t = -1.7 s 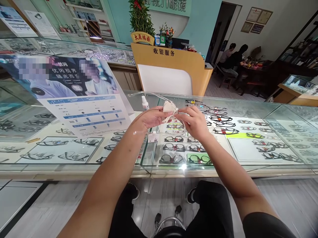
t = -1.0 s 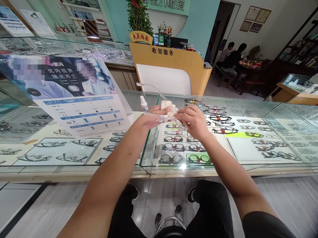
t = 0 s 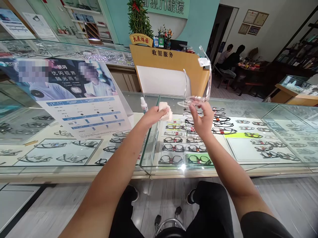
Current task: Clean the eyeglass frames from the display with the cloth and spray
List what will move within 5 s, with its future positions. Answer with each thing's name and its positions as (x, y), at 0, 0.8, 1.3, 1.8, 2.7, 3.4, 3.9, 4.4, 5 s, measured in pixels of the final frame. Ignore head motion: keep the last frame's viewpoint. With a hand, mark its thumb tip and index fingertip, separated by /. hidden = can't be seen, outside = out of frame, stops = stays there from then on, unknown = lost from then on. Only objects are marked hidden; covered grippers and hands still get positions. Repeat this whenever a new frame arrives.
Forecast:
clear-framed eyeglasses: (194, 101) (179, 106) (182, 106) (184, 100) (182, 100) (181, 92) stops
right hand: (191, 106)/(189, 105) (190, 109)/(184, 107) (193, 109)/(186, 106) (190, 109)/(206, 90) (187, 108)/(200, 92) (188, 102)/(200, 82) (189, 100)/(198, 84) (188, 101)/(194, 86) (188, 102)/(193, 87)

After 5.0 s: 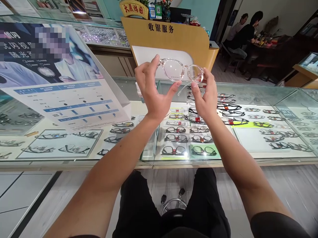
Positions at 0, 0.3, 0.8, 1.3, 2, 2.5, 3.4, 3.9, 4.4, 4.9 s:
clear-framed eyeglasses: (184, 71) (184, 71) (187, 71) (190, 72) (190, 73) (189, 73) (191, 73) (188, 71) (186, 73) (184, 74)
left hand: (178, 85)/(160, 58) (179, 83)/(157, 57) (179, 83)/(162, 60) (180, 86)/(167, 65) (181, 87)/(164, 65) (184, 89)/(162, 62) (183, 89)/(165, 62) (178, 86)/(164, 61) (182, 87)/(161, 60) (179, 86)/(158, 60)
right hand: (193, 87)/(201, 67) (194, 87)/(203, 67) (196, 87)/(211, 64) (199, 88)/(218, 59) (200, 88)/(216, 61) (197, 88)/(210, 65) (197, 86)/(216, 61) (193, 87)/(211, 60) (191, 87)/(206, 64) (192, 87)/(202, 69)

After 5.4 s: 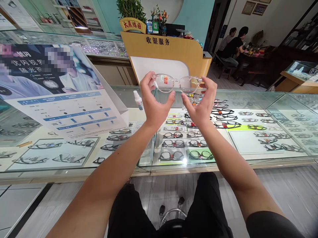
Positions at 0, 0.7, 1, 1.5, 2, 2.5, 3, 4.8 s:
clear-framed eyeglasses: (177, 84) (174, 85) (176, 87) (178, 90) (181, 94) (182, 94) (182, 93) (223, 88)
left hand: (175, 94)/(153, 73) (174, 92)/(153, 70) (174, 95)/(156, 75) (176, 97)/(158, 76) (179, 101)/(168, 82) (182, 103)/(167, 81) (176, 97)/(163, 83) (219, 87)/(217, 87)
right hand: (183, 96)/(198, 73) (201, 85)/(190, 77) (203, 83)/(185, 80) (201, 83)/(187, 82) (180, 97)/(181, 96) (181, 97)/(182, 98) (183, 93)/(185, 96) unknown

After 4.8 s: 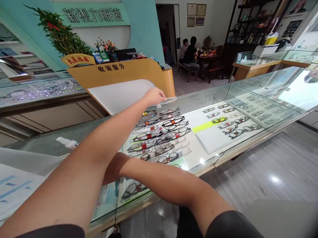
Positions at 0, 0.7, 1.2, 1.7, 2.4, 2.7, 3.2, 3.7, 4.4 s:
clear-framed eyeglasses: (168, 100) (171, 108) stops
thin dark-framed eyeglasses with red tag: (149, 136) (149, 136) (149, 136) (152, 145) (145, 139) (122, 121) stops
left hand: (166, 101)/(165, 101) (169, 106)/(170, 106) (100, 115)/(102, 117) (141, 147)/(146, 148) (129, 141)/(135, 143) (108, 133)/(115, 125) (114, 129)/(115, 129) (109, 129)/(113, 130) (111, 129)/(116, 128)

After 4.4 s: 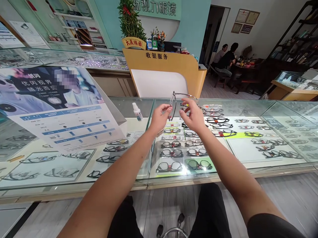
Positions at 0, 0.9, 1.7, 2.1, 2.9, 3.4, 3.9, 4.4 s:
thin dark-framed eyeglasses with red tag: (173, 106) (161, 98) (180, 105) (185, 103) (183, 102) (177, 105) (171, 109) (168, 110)
small white spray bottle: (137, 112) (137, 112) (137, 112) (142, 110) (156, 106) (152, 108) (155, 108) (158, 110)
left hand: (174, 107)/(172, 108) (164, 99)/(163, 104) (175, 107)/(175, 105) (143, 106)/(126, 93) (163, 106)/(161, 105) (144, 88)/(154, 114) (155, 95)/(159, 115) (160, 96)/(161, 115)
right hand: (180, 110)/(181, 100) (182, 108)/(182, 112) (175, 113)/(175, 109) (180, 107)/(178, 103) (180, 107)/(176, 102) (175, 111)/(170, 109) (171, 114)/(164, 114) (170, 115)/(162, 117)

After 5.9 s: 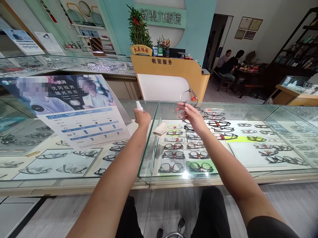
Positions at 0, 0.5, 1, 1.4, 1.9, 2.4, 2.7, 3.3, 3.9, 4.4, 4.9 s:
cream cleaning cloth: (160, 130) (160, 130) (164, 128) (162, 128) (167, 109) (167, 110) (166, 126) (173, 124) (171, 108) (173, 108) (172, 111)
thin dark-framed eyeglasses with red tag: (184, 104) (184, 104) (184, 104) (184, 103) (178, 109) (175, 113) (175, 113) (181, 107) (178, 112) stops
right hand: (184, 107)/(177, 105) (184, 106)/(177, 104) (184, 107)/(177, 105) (183, 107)/(177, 105) (178, 113)/(172, 113) (175, 118)/(169, 118) (175, 118)/(169, 119) (181, 111)/(174, 111) (177, 115)/(171, 116) (177, 115)/(172, 118) (177, 119)/(173, 120)

